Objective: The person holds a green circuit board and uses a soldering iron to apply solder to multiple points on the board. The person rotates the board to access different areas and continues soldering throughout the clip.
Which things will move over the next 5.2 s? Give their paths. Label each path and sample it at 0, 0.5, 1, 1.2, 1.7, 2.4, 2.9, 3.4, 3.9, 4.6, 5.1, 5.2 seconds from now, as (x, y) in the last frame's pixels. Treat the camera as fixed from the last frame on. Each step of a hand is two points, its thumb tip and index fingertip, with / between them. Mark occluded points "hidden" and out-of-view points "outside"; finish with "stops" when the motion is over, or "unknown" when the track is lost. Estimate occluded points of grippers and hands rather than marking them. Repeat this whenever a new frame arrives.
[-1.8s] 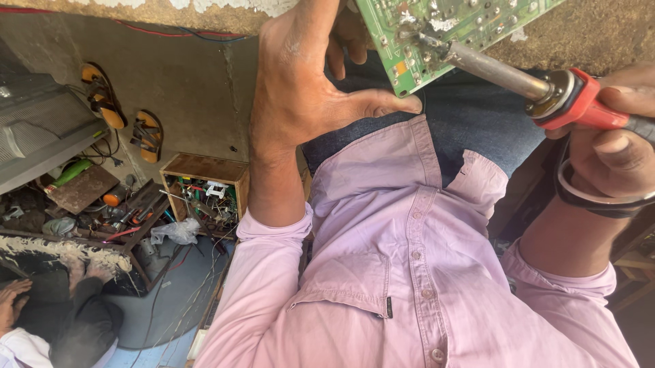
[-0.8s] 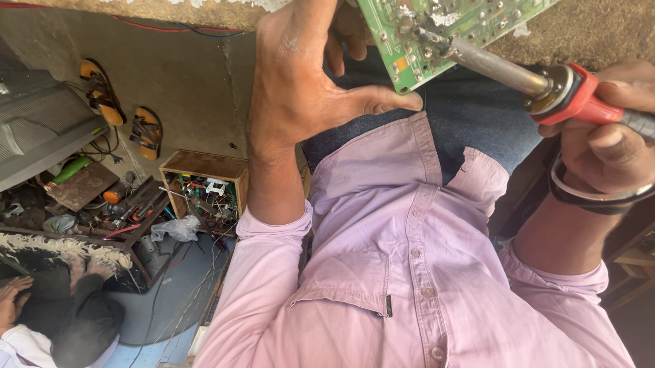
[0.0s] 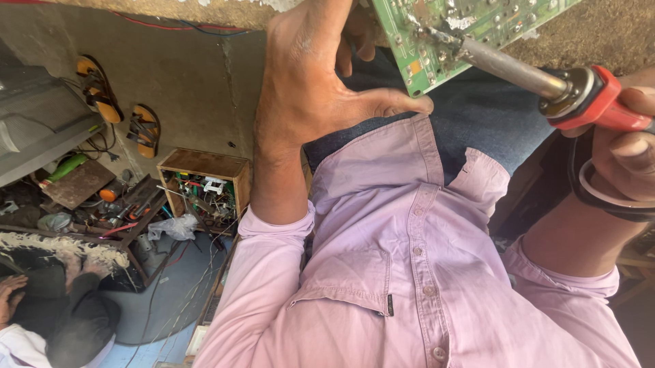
red-handled soldering iron: (581, 98) (572, 105) (587, 90) (611, 98) (563, 112) (550, 117) (556, 114) (557, 116) (559, 111) (551, 117) (586, 112) (597, 110)
right hand: (625, 147)/(633, 92) (613, 154)/(625, 105) (624, 143)/(617, 105) (632, 144)/(621, 113) (602, 164)/(620, 113) (588, 172)/(607, 131) (591, 169)/(611, 125) (589, 169)/(608, 126) (586, 167)/(610, 121) (585, 169)/(603, 126) (615, 169)/(634, 126) (621, 169)/(641, 126)

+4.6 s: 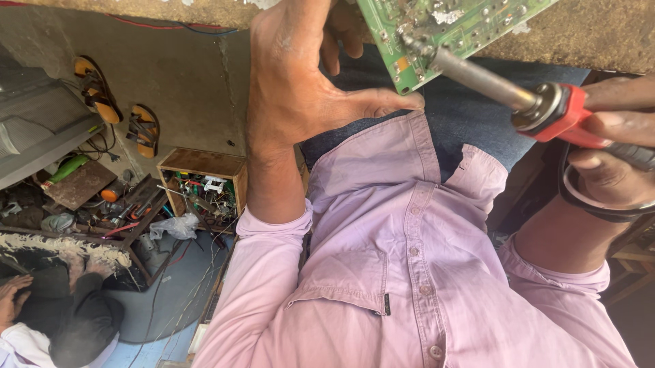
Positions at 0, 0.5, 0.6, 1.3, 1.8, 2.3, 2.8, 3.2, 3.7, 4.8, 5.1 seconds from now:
green circuit board: (440, 20) (445, 20) (446, 21) (441, 22) (441, 21) (443, 21) (441, 22) (441, 23) (442, 22) (440, 9) outside
red-handled soldering iron: (550, 111) (587, 105) (598, 103) (597, 104) (620, 96) (612, 96) (614, 98) (605, 99) (610, 97) (601, 93) (598, 92)
right hand: (585, 164)/(604, 120) (617, 162)/(636, 118) (624, 162)/(644, 118) (618, 161)/(629, 123) (626, 147)/(634, 114) (629, 156)/(648, 112) (624, 156)/(641, 124) (622, 158)/(630, 136) (624, 150)/(638, 107) (623, 159)/(650, 111) (611, 156)/(648, 109)

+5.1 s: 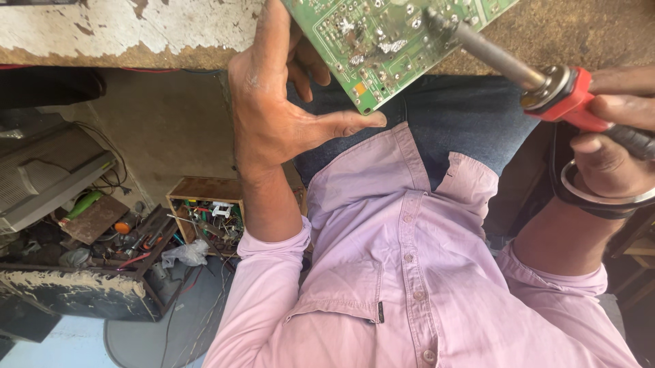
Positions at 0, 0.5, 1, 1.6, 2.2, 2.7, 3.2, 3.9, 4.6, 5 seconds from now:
green circuit board: (389, 29) (394, 12) (393, 10) (392, 12) (393, 9) (392, 3) outside outside outside outside
red-handled soldering iron: (556, 93) (548, 101) (539, 95) (545, 92) (575, 93) (577, 90) (585, 90) (568, 13) (564, 20) (571, 21)
left hand: (386, 120)/outside (387, 126)/outside (386, 124)/outside (386, 123)/outside (384, 122)/outside (383, 125)/outside (383, 132)/outside (363, 114)/outside (361, 123)/outside (365, 123)/outside
right hand: (577, 151)/(602, 105) (565, 151)/(589, 107) (558, 148)/(583, 107) (558, 146)/(583, 104) (594, 151)/(618, 108) (599, 144)/(624, 97) (617, 140)/(636, 94) (586, 78)/(606, 25) (595, 88)/(603, 37) (606, 87)/(614, 31)

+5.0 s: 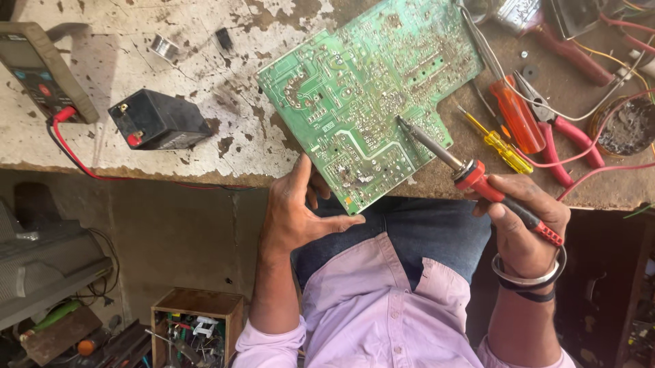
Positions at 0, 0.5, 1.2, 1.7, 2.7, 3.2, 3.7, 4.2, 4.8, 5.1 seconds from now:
green circuit board: (366, 102) (369, 102) (365, 104) (361, 103) (355, 255) (360, 249) (360, 240) (339, 244) (318, 234) (325, 148)
red-handled soldering iron: (472, 175) (477, 173) (480, 171) (477, 188) (444, 308) (439, 283) (443, 265) (423, 264) (396, 258) (425, 199)
left hand: (364, 221)/(322, 139) (363, 221)/(319, 137) (362, 222)/(314, 137) (361, 222)/(313, 137) (360, 348)/(322, 283) (366, 322)/(329, 273) (374, 308)/(338, 262) (360, 318)/(325, 273) (337, 313)/(294, 270) (335, 246)/(293, 190)
right hand: (494, 209)/(494, 181) (501, 203)/(501, 181) (513, 204)/(506, 179) (513, 215)/(507, 190) (472, 325)/(461, 308) (464, 297)/(455, 281) (468, 278)/(459, 263) (447, 276)/(436, 261) (420, 272)/(412, 256) (447, 222)/(443, 201)

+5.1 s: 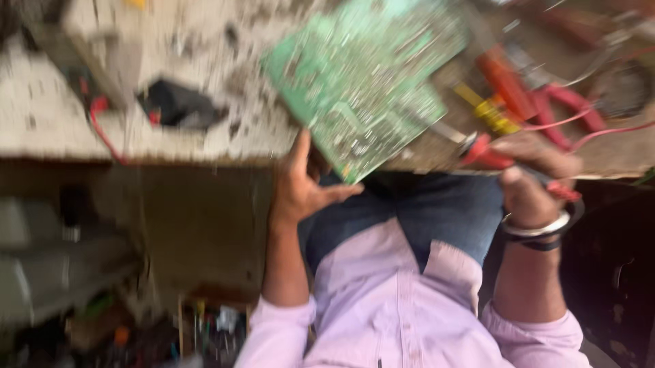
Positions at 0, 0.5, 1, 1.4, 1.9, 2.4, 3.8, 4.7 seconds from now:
green circuit board: (363, 72) (397, 49) (424, 56) (423, 60) (444, 63) (449, 64) (158, 126) (384, 63)
red-handled soldering iron: (476, 149) (499, 133) (515, 138) (498, 136) (497, 135) (522, 134) (514, 72) (508, 134)
left hand: (358, 190)/(315, 120) (378, 168)/(335, 67) (385, 167)/(359, 67) (382, 166)/(359, 72) (384, 161)/(371, 71) (385, 163)/(375, 78) (240, 225)/(144, 199) (372, 139)/(327, 62)
right hand: (502, 178)/(495, 154) (531, 170)/(535, 135) (532, 183)/(545, 143) (512, 181)/(532, 143) (506, 181)/(528, 144) (549, 176)/(559, 138) (541, 99)/(537, 79) (526, 177)/(547, 144)

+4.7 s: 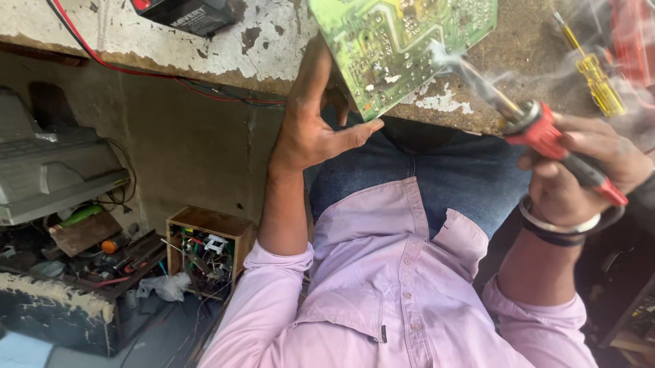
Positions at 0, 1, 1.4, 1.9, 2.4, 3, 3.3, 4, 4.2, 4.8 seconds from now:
green circuit board: (397, 36) (420, 45) (422, 45) (421, 53) (419, 54) (417, 58) (418, 56) (418, 58) (415, 59) (414, 62)
red-handled soldering iron: (530, 126) (502, 123) (500, 124) (503, 122) (499, 126) (502, 119) (503, 121) (503, 122) (500, 120) (478, 137)
left hand: (378, 124)/(331, 30) (385, 142)/(355, 37) (384, 138)/(354, 49) (382, 135)/(352, 45) (382, 135)/(350, 40) (382, 132)/(348, 43) (385, 131)/(350, 42) (386, 131)/(353, 41) (384, 131)/(352, 37) (377, 130)/(347, 39)
right hand: (547, 175)/(574, 139) (512, 169)/(522, 166) (501, 172)/(514, 166) (501, 178)/(510, 171) (502, 176)/(511, 171) (503, 173)/(514, 166) (504, 178)/(512, 171) (501, 166)/(510, 170) (497, 170)/(508, 167) (470, 178)/(476, 183)

